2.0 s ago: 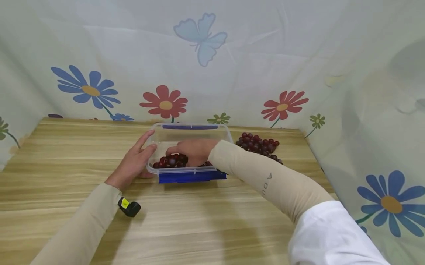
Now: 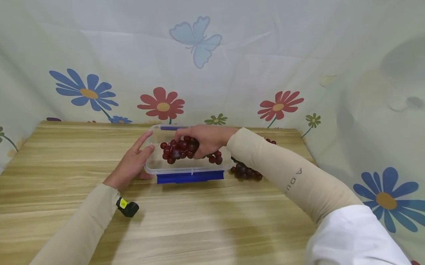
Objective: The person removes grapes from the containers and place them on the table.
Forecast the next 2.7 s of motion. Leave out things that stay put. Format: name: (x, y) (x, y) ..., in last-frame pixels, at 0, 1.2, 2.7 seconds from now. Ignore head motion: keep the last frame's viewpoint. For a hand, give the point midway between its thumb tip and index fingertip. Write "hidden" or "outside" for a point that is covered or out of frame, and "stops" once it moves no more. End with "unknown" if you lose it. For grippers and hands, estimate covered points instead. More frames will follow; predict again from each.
bunch of dark red grapes: (188, 150) (212, 159) (250, 184)
right hand: (181, 151) (209, 159) (251, 186)

